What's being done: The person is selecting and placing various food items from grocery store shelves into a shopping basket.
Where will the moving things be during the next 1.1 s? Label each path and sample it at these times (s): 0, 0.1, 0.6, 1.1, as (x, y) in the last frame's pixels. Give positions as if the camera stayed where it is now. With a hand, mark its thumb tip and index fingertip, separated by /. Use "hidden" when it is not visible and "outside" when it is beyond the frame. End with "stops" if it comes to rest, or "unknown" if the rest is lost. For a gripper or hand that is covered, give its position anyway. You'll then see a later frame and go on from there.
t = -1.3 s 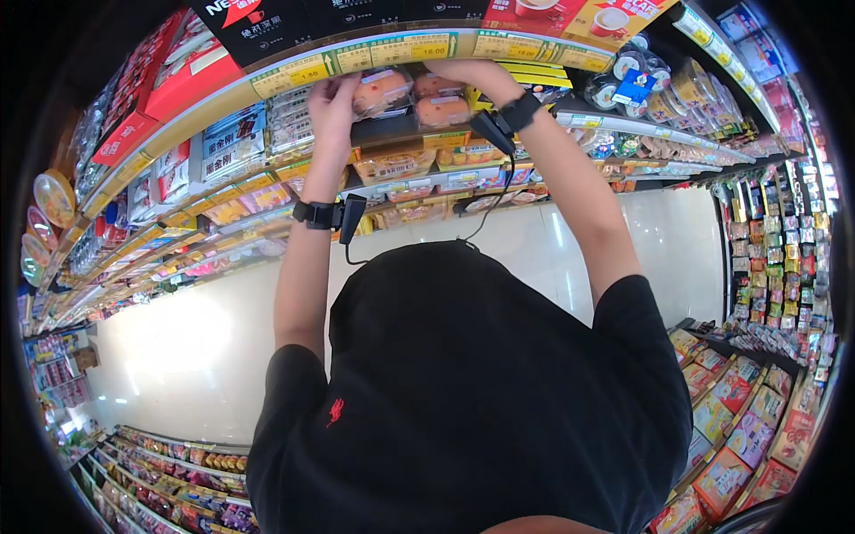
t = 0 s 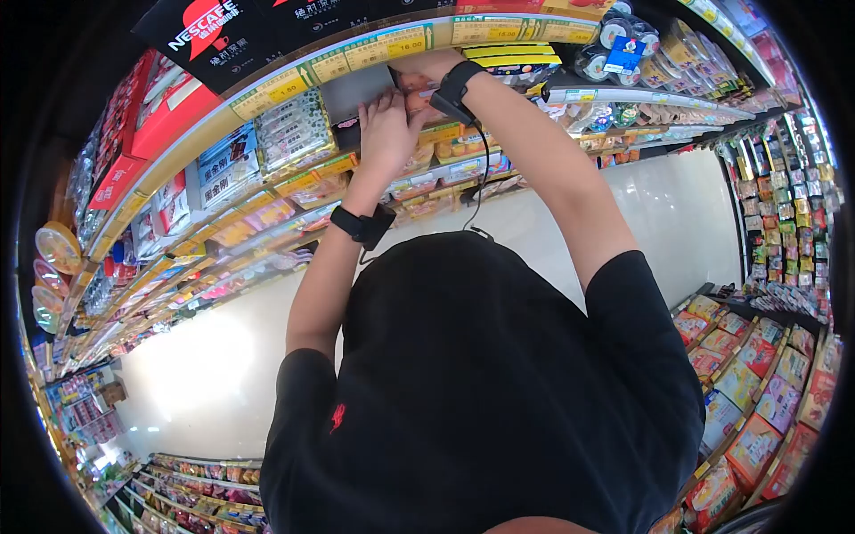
clear plastic box of orange pastry: (410, 81) (410, 84) (425, 79) (441, 74)
left hand: (429, 112)/(399, 91) (426, 112)/(399, 92) (424, 120)/(398, 80) (436, 116)/(435, 68)
right hand: (385, 68)/(384, 52) (387, 72)/(385, 56) (398, 84)/(399, 71) (458, 176)/(453, 149)

